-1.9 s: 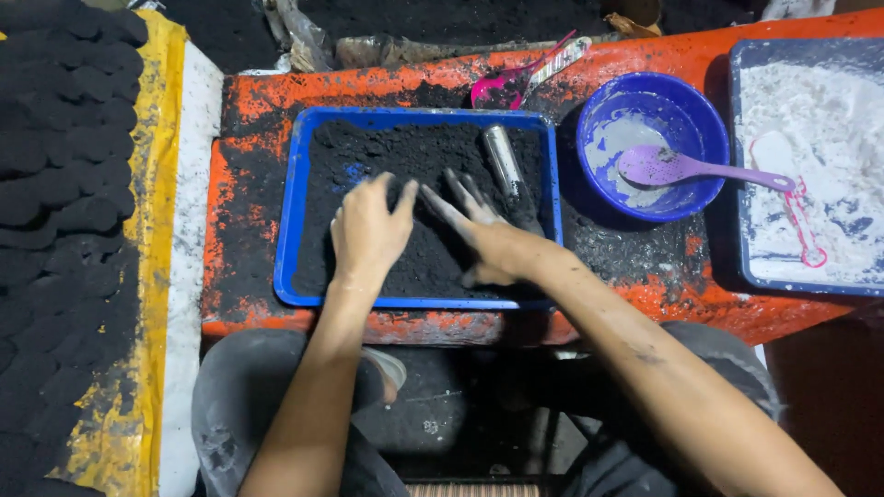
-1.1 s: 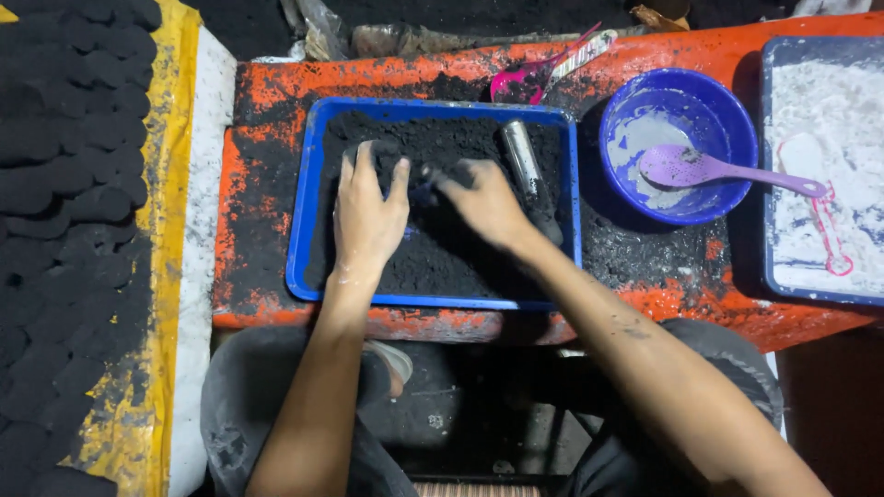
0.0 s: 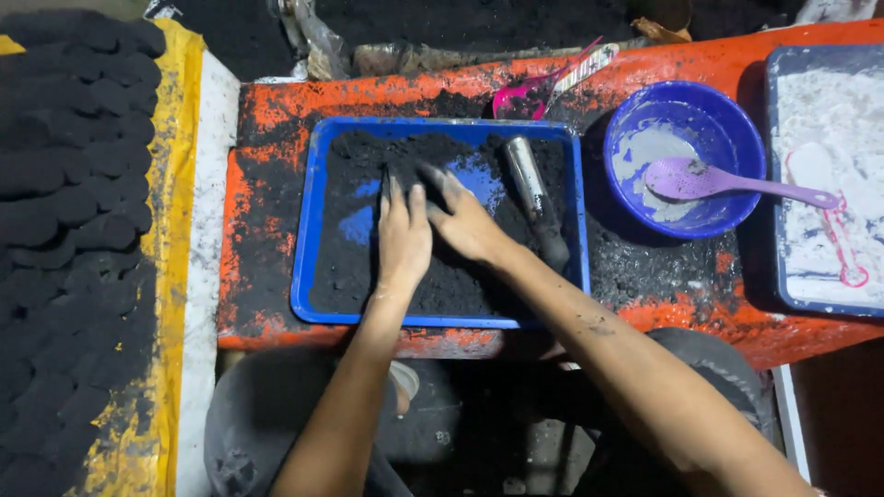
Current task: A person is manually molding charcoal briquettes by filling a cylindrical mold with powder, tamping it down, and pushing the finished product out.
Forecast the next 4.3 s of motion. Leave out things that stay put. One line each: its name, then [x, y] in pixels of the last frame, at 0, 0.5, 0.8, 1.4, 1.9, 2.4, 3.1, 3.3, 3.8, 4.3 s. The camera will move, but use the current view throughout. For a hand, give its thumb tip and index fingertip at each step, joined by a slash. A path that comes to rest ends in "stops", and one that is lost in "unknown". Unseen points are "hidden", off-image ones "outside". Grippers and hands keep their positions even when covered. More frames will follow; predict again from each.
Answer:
left hand: [417, 183]/[395, 172] [425, 173]/[430, 177] [446, 169]/[448, 182] [448, 200]/[441, 200] [456, 181]/[443, 184] [470, 224]/[468, 228] [424, 224]/[417, 216] [436, 219]/[418, 228] [451, 285]/[419, 211] [439, 228]/[429, 225]
right hand: [419, 202]/[423, 164] [459, 179]/[454, 174] [463, 196]/[457, 181] [473, 206]/[474, 178] [483, 189]/[481, 164] [493, 226]/[493, 184] [464, 278]/[444, 234] [460, 241]/[468, 236] [498, 219]/[502, 210] [492, 210]/[500, 203]

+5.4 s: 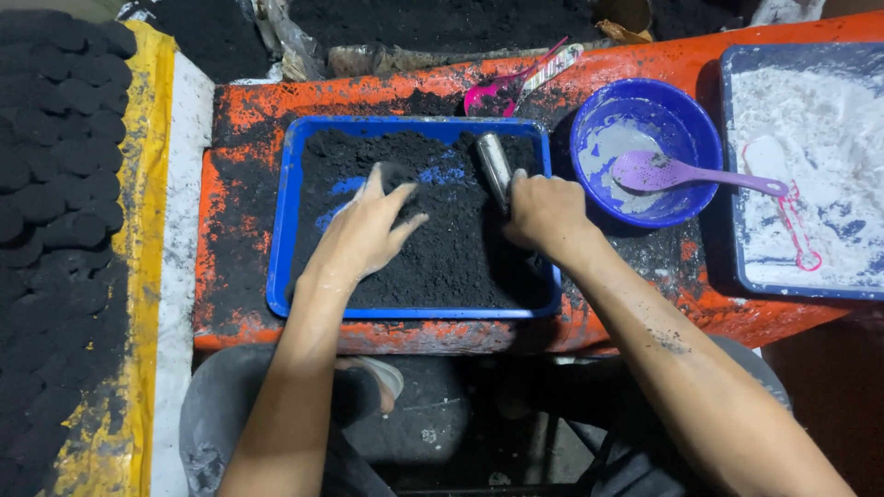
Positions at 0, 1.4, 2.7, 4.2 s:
metal cylindrical mold tube: [496, 167] [389, 195] [392, 161] [363, 173]
black tamping rod: [515, 218] [491, 140] [553, 97] [473, 177]
left hand: [417, 224]/[415, 193] [407, 221]/[400, 173] [377, 144]/[387, 144] [402, 177]/[376, 142]
right hand: [506, 226]/[526, 182] [540, 103]/[547, 96] [642, 35]/[635, 42] [513, 201]/[513, 157]

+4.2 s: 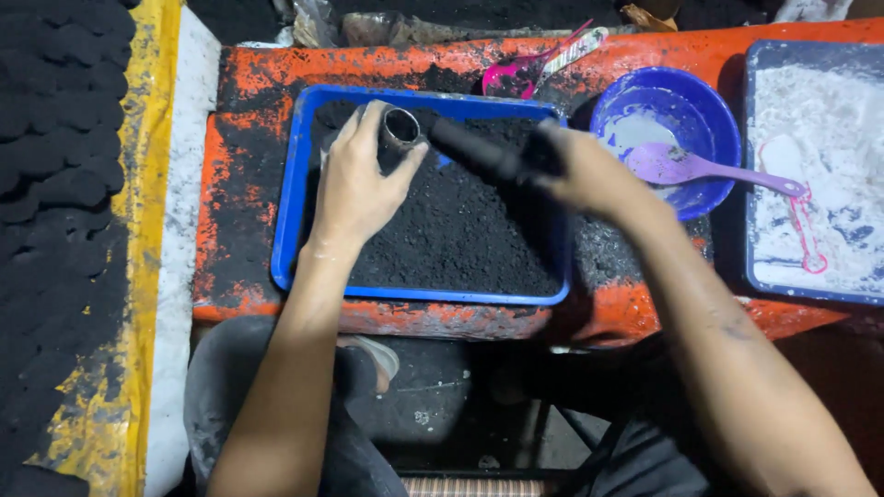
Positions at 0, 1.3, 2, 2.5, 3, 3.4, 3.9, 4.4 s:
metal cylindrical mold tube: [396, 138] [458, 181] [451, 176] [394, 155] [413, 161] [433, 172] [421, 167] [412, 165]
left hand: [422, 151]/[397, 112] [477, 192]/[461, 160] [465, 187]/[465, 162] [425, 169]/[404, 149] [445, 173]/[420, 151] [462, 188]/[434, 167] [451, 183]/[425, 159] [444, 188]/[426, 159]
right hand: [532, 184]/[534, 137] [497, 91]/[482, 113] [506, 62]/[453, 109] [428, 291]/[409, 237] [454, 207]/[459, 192] [507, 56]/[496, 81] [555, 14]/[564, 57] [599, 12]/[603, 48]

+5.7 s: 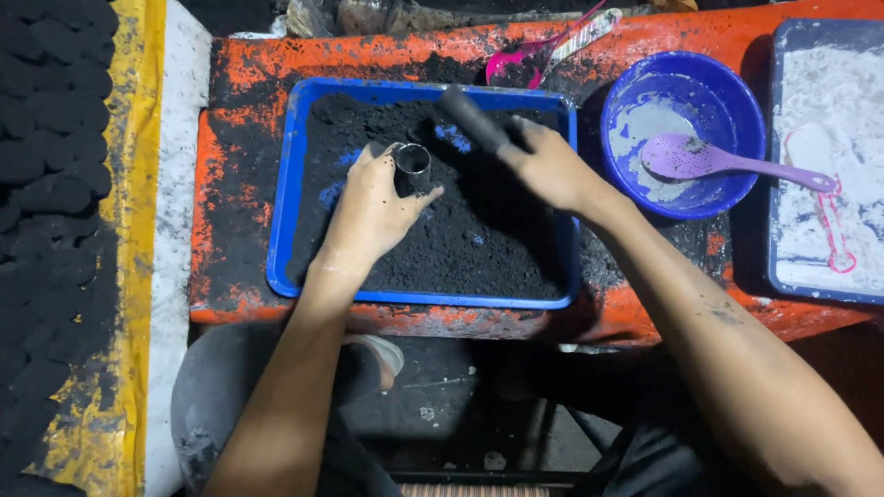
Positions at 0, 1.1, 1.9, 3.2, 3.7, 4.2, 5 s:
metal cylindrical mold tube: [410, 168] [414, 169] [415, 171] [417, 177] [408, 171] [406, 170] [433, 174]
black tamping rod: [490, 135] [486, 98] [488, 87] [512, 126] [504, 169] stops
left hand: [436, 182]/[419, 166] [442, 188]/[426, 167] [442, 189]/[423, 174] [438, 194]/[424, 176] [435, 187]/[418, 174] [436, 185]/[417, 173] [451, 197]/[429, 161]
right hand: [501, 146]/[505, 134] [500, 115]/[485, 121] [509, 116]/[487, 104] [529, 164]/[538, 106] [441, 280]/[427, 249] [480, 293]/[474, 272] [471, 48]/[470, 93]

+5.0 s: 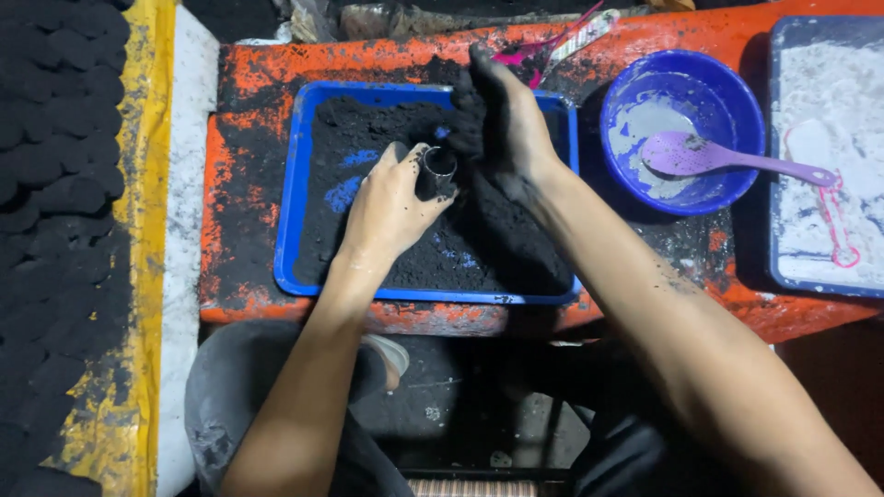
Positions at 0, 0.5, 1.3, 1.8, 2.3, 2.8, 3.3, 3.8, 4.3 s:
metal cylindrical mold tube: [437, 173] [417, 161] [400, 158] [455, 180] [441, 184] [440, 183] [424, 175] [421, 171] [443, 178]
left hand: [455, 195]/[433, 161] [435, 182]/[422, 153] [431, 169]/[410, 159] [467, 199]/[445, 170] [457, 198]/[439, 187] [435, 197]/[440, 171] [436, 195]/[428, 173] [444, 185]/[420, 172] [450, 196]/[429, 160]
right hand: [473, 49]/[472, 93] [441, 84]/[431, 103] [480, 294]/[474, 270] [524, 93]/[506, 115] [474, 96]/[458, 100] [445, 190]/[447, 185] [459, 149]/[449, 122] [520, 255]/[508, 227] [472, 156]/[463, 141]

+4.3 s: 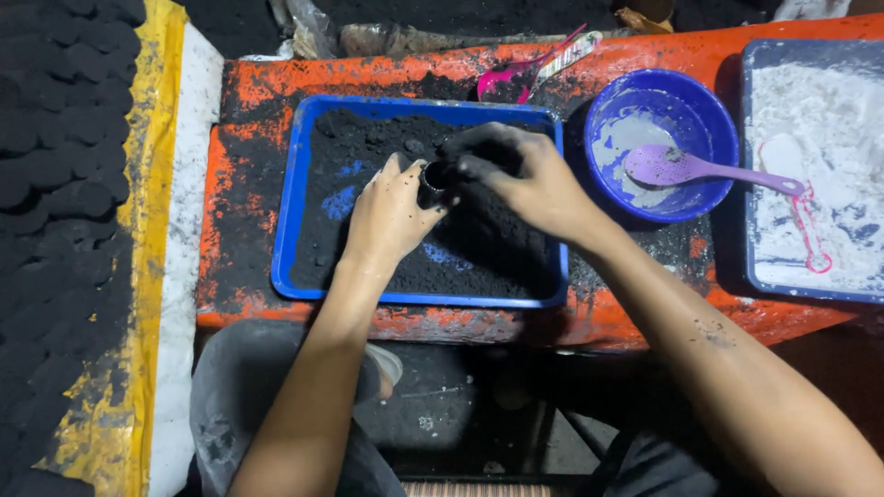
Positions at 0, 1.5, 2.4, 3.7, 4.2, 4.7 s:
metal cylindrical mold tube: [437, 185] [418, 181] [429, 178] [443, 191] [422, 187] [418, 200]
black tamping rod: hidden [482, 162] [490, 167] [506, 139] [465, 138] [423, 162]
left hand: [443, 202]/[423, 168] [415, 193]/[415, 151] [437, 191]/[433, 177] [454, 209]/[445, 171] [446, 196]/[431, 165] [442, 209]/[430, 182]
right hand: [462, 162]/[454, 148] [478, 150]/[470, 110] [529, 197]/[529, 177] [528, 89]/[568, 99] [474, 103]/[512, 94] [395, 124]/[426, 75]

